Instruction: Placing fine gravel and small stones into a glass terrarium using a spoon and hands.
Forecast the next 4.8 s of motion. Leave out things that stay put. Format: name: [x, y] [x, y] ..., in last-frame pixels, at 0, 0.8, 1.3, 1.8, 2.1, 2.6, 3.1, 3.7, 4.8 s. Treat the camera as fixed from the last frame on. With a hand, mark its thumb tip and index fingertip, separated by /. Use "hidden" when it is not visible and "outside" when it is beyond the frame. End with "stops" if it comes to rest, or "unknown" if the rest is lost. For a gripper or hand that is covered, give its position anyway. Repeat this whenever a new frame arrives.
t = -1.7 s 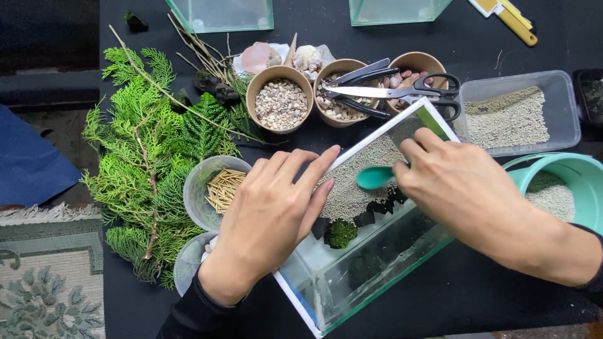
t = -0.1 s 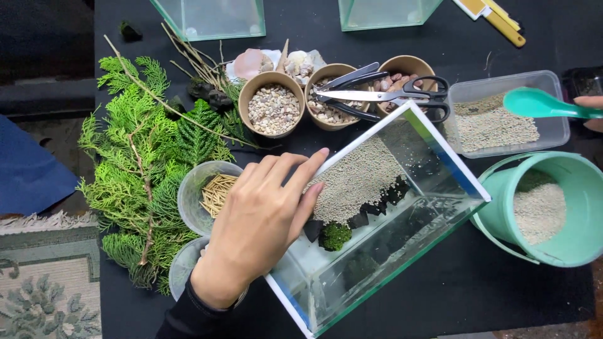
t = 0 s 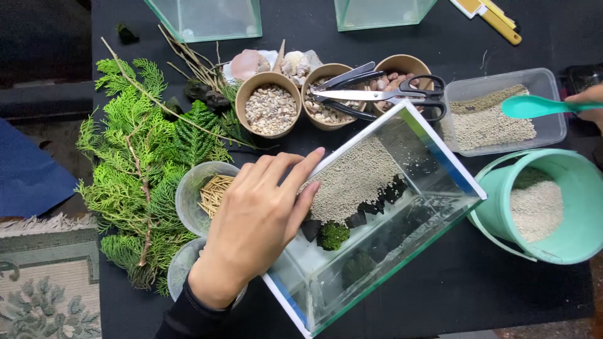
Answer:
teal plastic spoon: hidden [508, 121] [518, 118] [529, 139] [357, 221] [304, 226] [318, 240] [331, 245] [542, 103]
left hand: [318, 183]/[321, 149] [317, 187]/[320, 151] [320, 187]/[320, 150] [327, 192]/[314, 143] [302, 182]/[293, 155] [302, 185]/[285, 157] [302, 184]/[285, 154] [301, 183]/[285, 155] [308, 194]/[300, 166]

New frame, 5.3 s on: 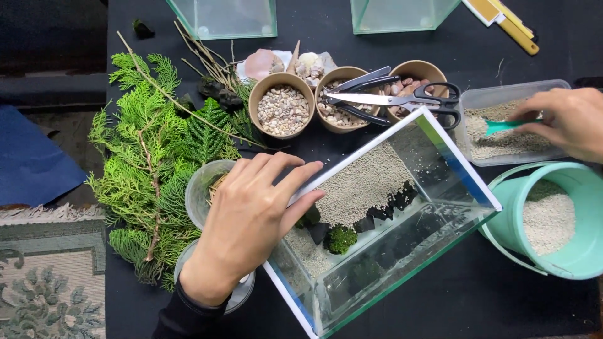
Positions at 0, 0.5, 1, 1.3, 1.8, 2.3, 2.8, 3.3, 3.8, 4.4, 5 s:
teal plastic spoon: [507, 125] [534, 118] [537, 159] [471, 183] [464, 185] [406, 220] [385, 230] [481, 159] [531, 122] [546, 121] [447, 215]
right hand: [514, 132]/[509, 118] [547, 127]/[537, 114] [551, 168]/[532, 152] [498, 175]/[482, 168] [499, 173]/[480, 168] [433, 223]/[421, 209] [414, 244]/[402, 232] unknown

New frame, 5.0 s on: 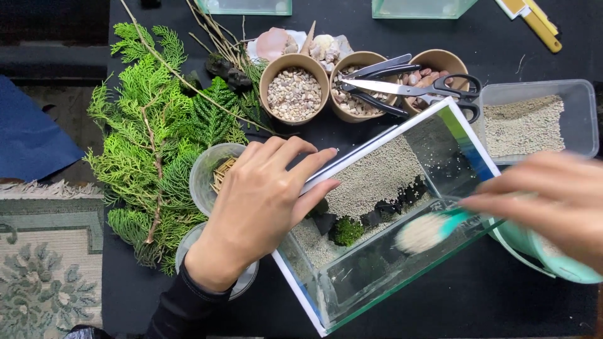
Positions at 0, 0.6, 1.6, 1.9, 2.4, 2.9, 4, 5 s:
teal plastic spoon: [458, 217] [342, 226] [433, 196] [434, 204] [339, 238] [324, 246] [306, 225] hidden
right hand: [509, 217]/[463, 194] [371, 219]/[371, 222] [478, 190]/[449, 180] [475, 196]/[446, 185] [367, 232]/[368, 231] [359, 243]/[348, 241] [350, 226]/[327, 227] [352, 240]/[347, 252]

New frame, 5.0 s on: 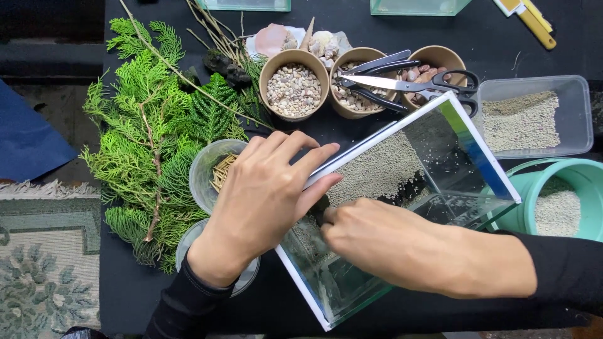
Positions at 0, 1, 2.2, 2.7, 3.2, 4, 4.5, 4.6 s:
teal plastic spoon: hidden [324, 236] hidden [320, 231] [561, 102] [554, 123] stops
left hand: [338, 178]/[332, 145] [338, 177]/[333, 145] [337, 178]/[332, 146] [339, 178]/[334, 147] [344, 180]/[338, 150] [320, 166]/[307, 184] [340, 149]/[326, 133] [339, 151]/[321, 128]
right hand: [355, 235]/[350, 247] [361, 236]/[354, 245] [350, 235]/[338, 249] [355, 231]/[341, 235] [574, 106]/[567, 101] [461, 145]/[452, 118] [481, 169]/[492, 127] [482, 127]/[490, 92]

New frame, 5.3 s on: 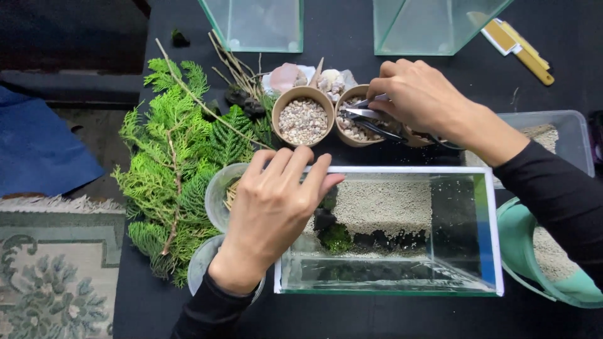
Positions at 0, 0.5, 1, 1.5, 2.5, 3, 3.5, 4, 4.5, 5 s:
metal tweezers: [369, 101] [380, 57] [374, 84] [369, 106] [384, 114] [384, 101] [457, 53] [437, 70] [449, 73] [462, 76]
black-handled scissors: [415, 130] [415, 130] [415, 130] [415, 130] [407, 118] [418, 114] [451, 92] [434, 104] stops
black-handled cutting pliers: [371, 121] [371, 121] [371, 121] [371, 121] [371, 121] [371, 121] [371, 121] [371, 121] [374, 112] [432, 66]
left hand: [342, 173]/[319, 161] [330, 190]/[323, 159] [322, 190]/[324, 156] [322, 187]/[324, 156] stops
right hand: [373, 104]/[374, 96] [381, 57]/[381, 60] [347, 82]/[348, 71] [365, 125]/[377, 97] [397, 127]/[398, 110] [402, 116]/[403, 106] [447, 71]/[455, 76] [420, 86]/[426, 85] [394, 103]/[400, 84] [452, 80]/[453, 70]

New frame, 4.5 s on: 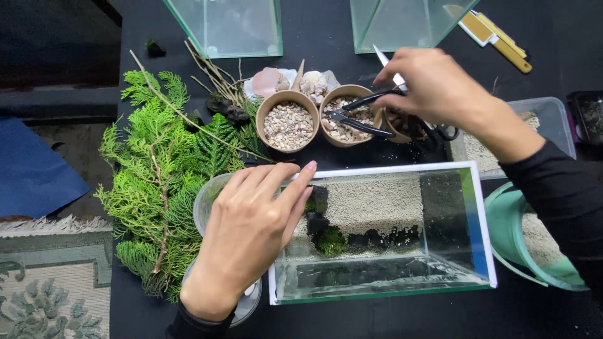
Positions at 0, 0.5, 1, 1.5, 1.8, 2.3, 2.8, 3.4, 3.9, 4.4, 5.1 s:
metal tweezers: [428, 69] [441, 71] [455, 74] [398, 80] [367, 83] hidden hidden [402, 100] [310, 190] [415, 89] hidden
black-handled cutting pliers: [358, 113] [410, 64] [429, 101] stops
left hand: [308, 191]/[311, 164] [308, 192]/[311, 164] [312, 189]/[311, 166] [310, 194]/[309, 166] [308, 193]/[308, 167] [306, 192]/[309, 165] [308, 190]/[309, 166] [284, 190]/[306, 165] [293, 182]/[294, 165] [287, 182]/[293, 181] [295, 188]/[294, 178]
right hand: [377, 102]/[381, 83] [432, 76]/[432, 66] [435, 97]/[449, 74] [363, 106]/[379, 100] [363, 95]/[371, 89] [358, 104]/[370, 96] [363, 104]/[373, 98] [373, 114]/[376, 98] [346, 213]/[330, 213] [390, 113]/[390, 85] [356, 90]/[355, 106]

